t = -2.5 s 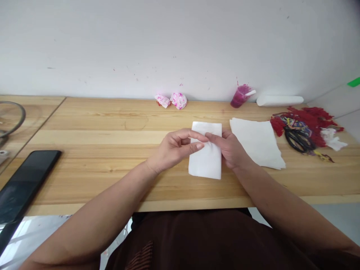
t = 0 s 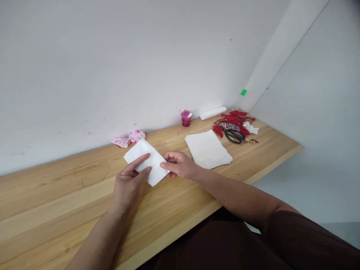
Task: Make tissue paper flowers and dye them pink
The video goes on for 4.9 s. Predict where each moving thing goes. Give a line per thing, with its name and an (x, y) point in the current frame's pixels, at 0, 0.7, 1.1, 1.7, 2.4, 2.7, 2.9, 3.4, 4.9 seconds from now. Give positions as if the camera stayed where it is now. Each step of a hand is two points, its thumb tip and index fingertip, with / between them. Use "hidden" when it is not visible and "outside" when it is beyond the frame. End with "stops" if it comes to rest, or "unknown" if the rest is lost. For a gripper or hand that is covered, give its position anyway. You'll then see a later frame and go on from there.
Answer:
folded white tissue: (147, 161) (147, 164) (146, 164) (143, 161) (145, 162) (137, 157) (127, 153) (123, 152) (126, 154)
black scissors: (233, 135) (232, 133) (241, 131) (230, 126) (232, 132) (220, 139) (185, 181) (161, 206) (155, 188)
left hand: (156, 166)/(149, 155) (151, 164)/(146, 156) (150, 164)/(145, 155) (144, 161)/(141, 153) (144, 161)/(140, 154) (136, 158)/(130, 149) (126, 154)/(118, 143) (121, 154)/(113, 141) (126, 158)/(116, 142)
right hand: (157, 167)/(162, 166) (234, 140)/(236, 138) (237, 138)/(245, 137) (221, 135)/(224, 133) (231, 137)/(235, 139) (213, 144)/(219, 146) (182, 189)/(187, 189) (174, 194)/(165, 229) (159, 173)/(151, 203)

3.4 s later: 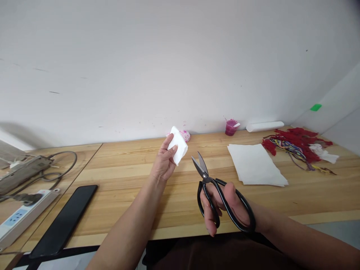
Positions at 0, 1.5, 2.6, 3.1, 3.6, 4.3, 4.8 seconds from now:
black scissors: (214, 191) (211, 173) (216, 175) (214, 179) (215, 176) (217, 179) (216, 181)
right hand: (229, 183)/(211, 212) (215, 165)/(200, 189) (217, 169)/(206, 195) (215, 172)/(204, 198) (216, 166)/(200, 194) (214, 172)/(200, 198) (205, 177)/(198, 200)

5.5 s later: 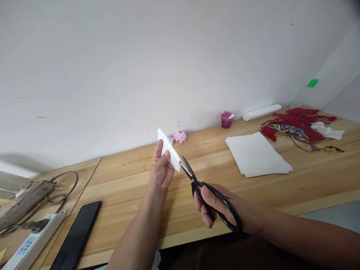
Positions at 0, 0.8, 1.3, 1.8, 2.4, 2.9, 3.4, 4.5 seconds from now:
folded white tissue: (170, 150) (171, 152) (171, 151) (171, 151) (173, 152) (175, 154) (177, 154) (181, 156)
black scissors: (204, 192) (203, 190) (203, 191) (201, 191) (200, 185) (201, 179) stops
left hand: (170, 151)/(162, 141) (172, 152)/(163, 143) (172, 153)/(163, 143) (171, 153)/(162, 143) (174, 154)/(165, 145) (177, 156)/(168, 147) (178, 156)/(169, 147) (182, 158)/(174, 148)
right hand: (199, 186)/(198, 210) (197, 184)/(197, 207) (196, 186)/(197, 209) (192, 189)/(196, 207) (193, 177)/(194, 199) (197, 169)/(198, 194) (200, 172)/(201, 197) (201, 170)/(201, 196)

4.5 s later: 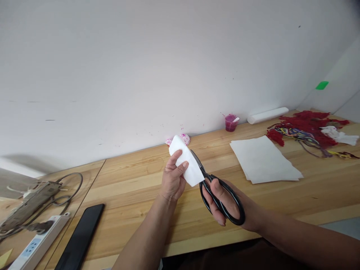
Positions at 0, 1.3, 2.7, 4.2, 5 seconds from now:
folded white tissue: (187, 160) (193, 167) (196, 170) (201, 178) (203, 181)
black scissors: (213, 187) (217, 187) (217, 184) (219, 180) (219, 178)
left hand: (189, 163)/(180, 153) (189, 163)/(182, 156) (192, 165)/(186, 156) (200, 171)/(194, 161) (202, 174)/(196, 164)
right hand: (211, 177)/(209, 203) (217, 176)/(209, 203) (216, 173)/(212, 201) (218, 169)/(212, 200) (221, 168)/(214, 199)

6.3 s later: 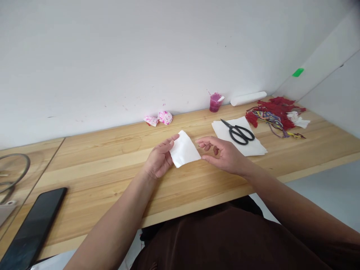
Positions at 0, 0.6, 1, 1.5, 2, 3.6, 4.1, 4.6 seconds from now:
folded white tissue: (184, 150) (184, 153) (187, 155) (187, 155) (190, 157) (191, 164) (188, 168) (188, 168)
thin white tissue piece: hidden hidden hidden (194, 162) (200, 144) (237, 137) stops
left hand: (175, 142)/(179, 136) (176, 143)/(181, 139) (185, 155)/(183, 141) (185, 153)/(186, 142) (190, 154)/(187, 141) (183, 166)/(189, 149) (180, 189)/(183, 178) (195, 214)/(191, 193)
right hand: (203, 157)/(196, 143) (201, 155)/(197, 155) (205, 157)/(205, 159) (205, 155)/(208, 157) (207, 136)/(210, 139) unknown

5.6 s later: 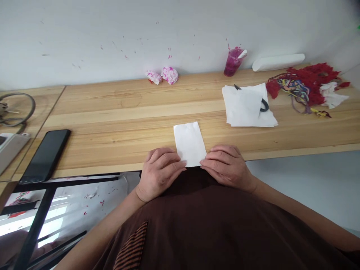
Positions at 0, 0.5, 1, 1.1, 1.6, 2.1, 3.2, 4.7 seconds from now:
left hand: (182, 167)/(185, 163) (182, 166)/(185, 165) (183, 166)/(184, 165) (183, 166)/(184, 164) (183, 166)/(183, 164) (183, 166)/(183, 167) (184, 166)/(177, 170) (184, 166)/(181, 168)
right hand: (204, 163)/(202, 164) (203, 164)/(202, 165) (203, 163)/(203, 164) (203, 163)/(203, 163) (204, 163)/(204, 164) (203, 165)/(204, 165) (204, 163)/(210, 168) (203, 162)/(206, 165)

